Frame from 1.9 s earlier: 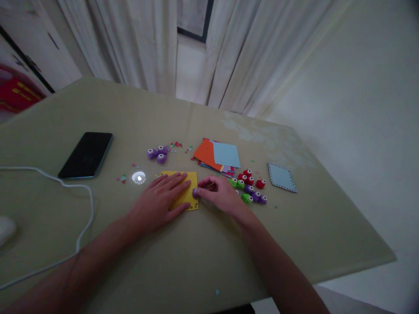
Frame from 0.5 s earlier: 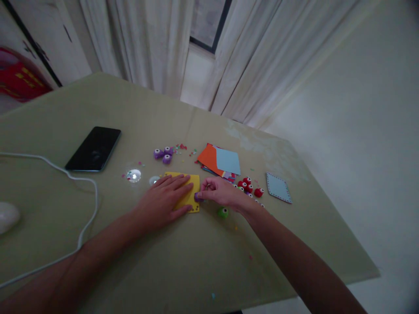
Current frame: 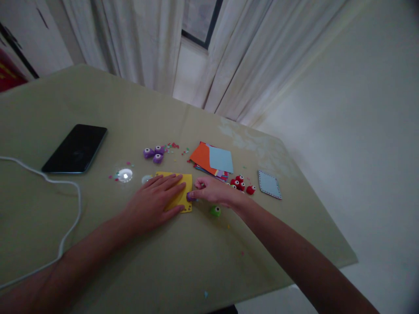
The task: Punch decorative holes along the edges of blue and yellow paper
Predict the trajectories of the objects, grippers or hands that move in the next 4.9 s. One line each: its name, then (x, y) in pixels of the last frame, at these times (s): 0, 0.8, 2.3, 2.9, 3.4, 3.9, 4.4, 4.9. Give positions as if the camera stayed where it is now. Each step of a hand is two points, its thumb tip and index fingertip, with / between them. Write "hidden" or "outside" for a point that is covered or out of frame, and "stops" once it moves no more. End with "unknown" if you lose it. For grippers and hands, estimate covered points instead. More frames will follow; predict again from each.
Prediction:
purple craft punch: (191, 196) (206, 197) (234, 188) stops
purple craft punch: (158, 158) (158, 158) (173, 169) (202, 192) (203, 196) stops
yellow paper square: (177, 192) (177, 192) (183, 209) (183, 201) (182, 198) stops
left hand: (182, 205)/(186, 187) (181, 204)/(185, 185) (180, 225)/(194, 204) (181, 216)/(189, 189) (182, 210)/(187, 187) stops
right hand: (187, 198)/(200, 191) (199, 199)/(198, 197) (170, 169)/(174, 163) (201, 197)/(199, 190) (203, 202)/(201, 195) stops

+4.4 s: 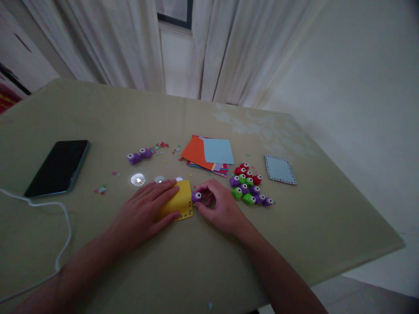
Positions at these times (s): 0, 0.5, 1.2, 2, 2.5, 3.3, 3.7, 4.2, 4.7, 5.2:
purple craft punch: (197, 196) (197, 198) (197, 202) (195, 200) (195, 200) (192, 200) (190, 199) stops
right hand: (198, 203)/(196, 194) (199, 205)/(195, 195) (200, 208)/(195, 200) (198, 205)/(195, 197) (198, 206)/(195, 199) (193, 205)/(191, 196) (192, 203)/(188, 195) (192, 204)/(190, 193) (188, 199)/(192, 193) (186, 201)/(193, 193)

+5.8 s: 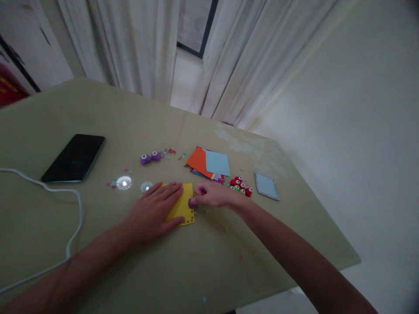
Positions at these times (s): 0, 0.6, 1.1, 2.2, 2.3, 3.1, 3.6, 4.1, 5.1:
purple craft punch: (192, 203) (194, 203) (209, 208) hidden hidden (225, 194) stops
purple craft punch: (145, 159) (145, 159) (145, 159) (187, 181) (203, 190) (202, 203) (201, 204) (201, 207) (195, 205)
yellow paper square: (178, 204) (179, 204) (178, 203) (179, 213) stops
left hand: (182, 217)/(185, 190) (182, 216)/(184, 190) (182, 216)/(185, 190) (180, 224)/(189, 198) stops
right hand: (190, 204)/(202, 198) (191, 203)/(198, 199) (206, 206)/(203, 201) (189, 179)/(184, 183) (201, 189)/(197, 191) (199, 208)/(198, 199) (200, 209)/(199, 202) (201, 211)/(196, 204) (198, 208)/(194, 203)

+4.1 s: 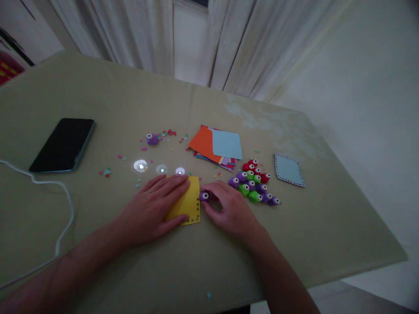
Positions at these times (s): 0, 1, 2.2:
right hand: (204, 202)/(199, 194) (201, 198)/(197, 193) (195, 193)/(200, 189)

